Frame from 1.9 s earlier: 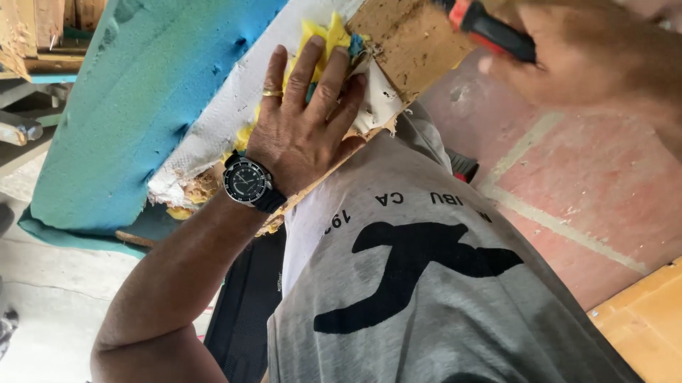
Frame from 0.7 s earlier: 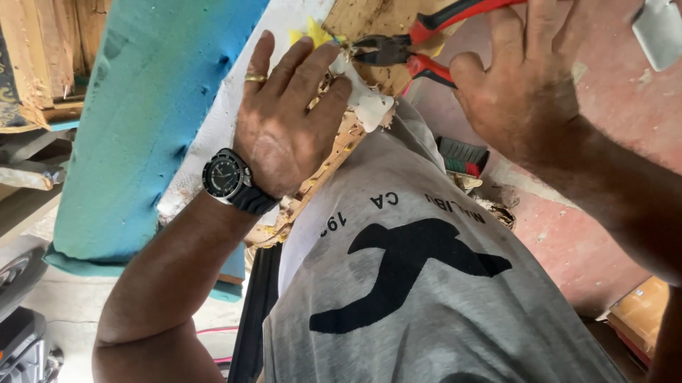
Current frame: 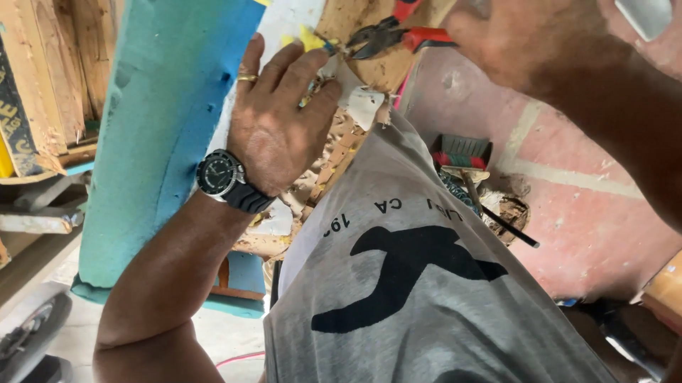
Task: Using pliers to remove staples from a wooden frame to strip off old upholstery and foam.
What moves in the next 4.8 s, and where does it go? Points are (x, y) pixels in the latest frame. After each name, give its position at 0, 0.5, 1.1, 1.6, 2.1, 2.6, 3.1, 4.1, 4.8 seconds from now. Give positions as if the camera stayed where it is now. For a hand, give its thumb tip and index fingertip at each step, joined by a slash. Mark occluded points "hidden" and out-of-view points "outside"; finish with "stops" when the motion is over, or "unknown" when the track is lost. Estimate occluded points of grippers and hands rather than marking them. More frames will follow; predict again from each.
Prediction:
red and black pliers: (405, 29) (401, 43) (396, 59) (399, 92) (411, 91) (408, 60) (401, 34) (384, 43) (397, 91)
white upholstery fabric scrap: (362, 101) (362, 101) (362, 101) (362, 101) (362, 101) (362, 101) (362, 101) (362, 101) (351, 85)
left hand: (334, 95)/(337, 87) (323, 85)/(334, 82) (330, 87)/(338, 85) (341, 89)/(341, 90) (328, 92)/(330, 90) (318, 81)/(326, 80) (318, 86)/(327, 83) (342, 82)/(343, 87) (379, 118)/(344, 76)

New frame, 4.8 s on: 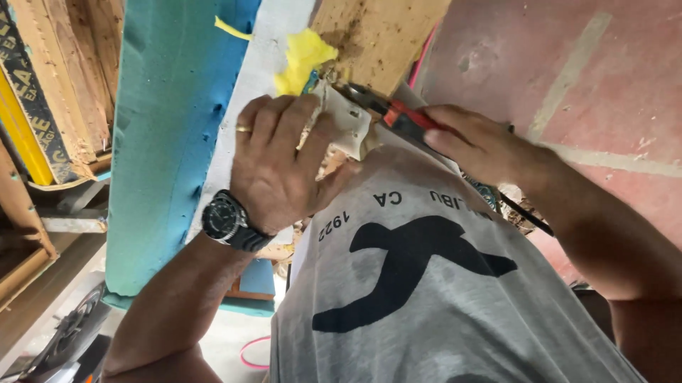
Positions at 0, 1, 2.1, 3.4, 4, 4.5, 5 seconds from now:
red and black pliers: (394, 114) (399, 62) (344, 76) hidden (379, 14) outside outside
white upholstery fabric scrap: (343, 121) hidden (319, 142) (317, 120) (312, 116) (306, 126) (300, 126)
left hand: (365, 163)/(332, 122) (392, 93)/(347, 63) (421, 51)/(364, 41) (342, 123)/(322, 118) (339, 131)/(327, 104) (330, 136)/(324, 117) (326, 133)/(317, 132)
right hand: (425, 141)/(418, 123) (487, 47)/(476, 40) (382, 33)/(370, 70) unknown

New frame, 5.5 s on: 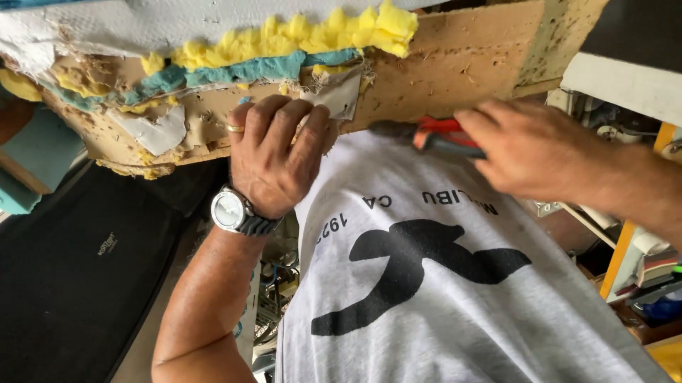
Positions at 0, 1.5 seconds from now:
red and black pliers: (426, 134) (381, 122)
white upholstery fabric scrap: (336, 94) (346, 81)
left hand: (332, 114)/(323, 103) (332, 98)/(318, 111)
right hand: (478, 143)/(452, 117) (385, 173)/(371, 148)

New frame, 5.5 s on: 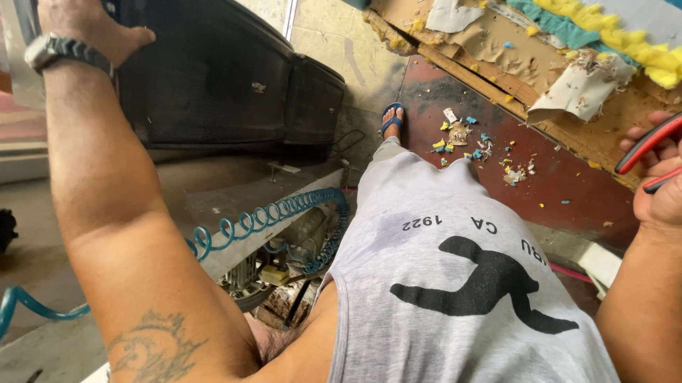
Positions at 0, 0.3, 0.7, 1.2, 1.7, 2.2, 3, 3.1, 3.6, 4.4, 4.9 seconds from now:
red and black pliers: (661, 144) (638, 142) (627, 165) (607, 155) (607, 156) (561, 161) (551, 171) (551, 162) (553, 158) (569, 117) (564, 119)
white upholstery fabric scrap: (578, 88) (578, 88) (637, 91) (681, 71) outside outside (636, 67) (621, 68) (628, 75) (669, 46) (662, 51)
right hand: outside/(663, 117) (630, 198)/(615, 142) (629, 208)/(592, 164) (621, 192)/(595, 151) (630, 195)/(587, 157) (562, 194)/(539, 167) (545, 205)/(529, 169) (549, 197)/(529, 163) (553, 190)/(533, 158) (555, 139)/(540, 111) (542, 135)/(530, 113)

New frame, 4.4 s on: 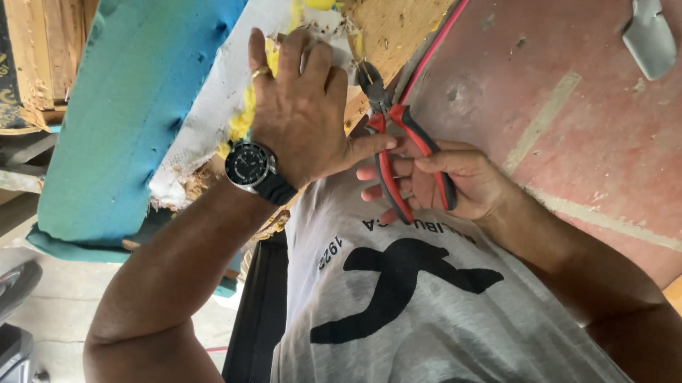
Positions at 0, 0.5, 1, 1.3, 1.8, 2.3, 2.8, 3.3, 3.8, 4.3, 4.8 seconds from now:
red and black pliers: (388, 117) (386, 111) (382, 119) (394, 125) (391, 111) (392, 113) (377, 116) (426, 96) (422, 88) (406, 102) (398, 111)
white upholstery fabric scrap: (328, 34) (330, 36) (340, 50) (345, 50) (344, 56) (349, 53) (341, 50) (350, 39) (352, 37) (333, 40) (340, 51)
left hand: (401, 148)/(334, 70) (394, 141)/(332, 65) (370, 157)/(334, 77) (389, 152)/(338, 72) (402, 149)/(338, 69) (404, 150)/(339, 75) (388, 155)/(337, 76) (436, 131)/(339, 62) (424, 125)/(342, 78) (428, 127)/(338, 79) (416, 139)/(342, 73)
right hand: (418, 159)/(371, 132) (405, 152)/(372, 141) (394, 147)/(382, 126) (415, 163)/(382, 128) (422, 151)/(376, 141) (414, 148)/(375, 158) (393, 145)/(392, 106) (460, 135)/(406, 129) (444, 126)/(401, 132) (415, 153)/(412, 146) (410, 147)/(394, 141)

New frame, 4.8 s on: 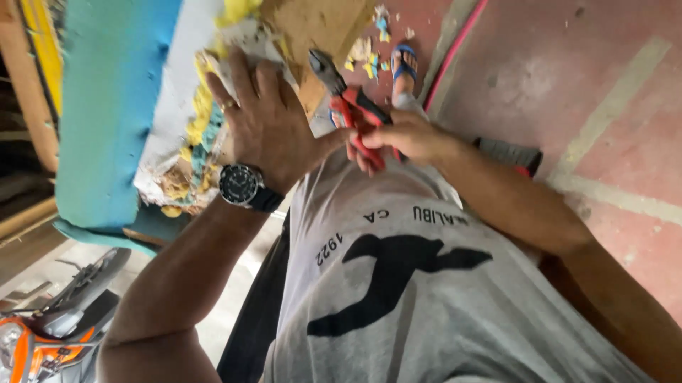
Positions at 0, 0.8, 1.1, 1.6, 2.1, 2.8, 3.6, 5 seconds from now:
red and black pliers: (346, 99) (338, 84) (338, 85) (338, 106) (386, 109) outside (378, 50) outside
white upholstery fabric scrap: (256, 46) (247, 35) (245, 32) (246, 47) (244, 67) (244, 67) (244, 67) (235, 34)
left hand: (358, 128)/(272, 66) (357, 129)/(264, 69) (355, 129)/(266, 65) (333, 144)/(258, 72) outside (271, 81)/(227, 39) (360, 112)/(356, 18) (265, 34)/(250, 39)
right hand: (362, 137)/(347, 130) (370, 132)/(336, 133) (359, 132)/(348, 143) (349, 123)/(328, 108) (409, 130)/(402, 107) outside (435, 46)/(399, 47) outside

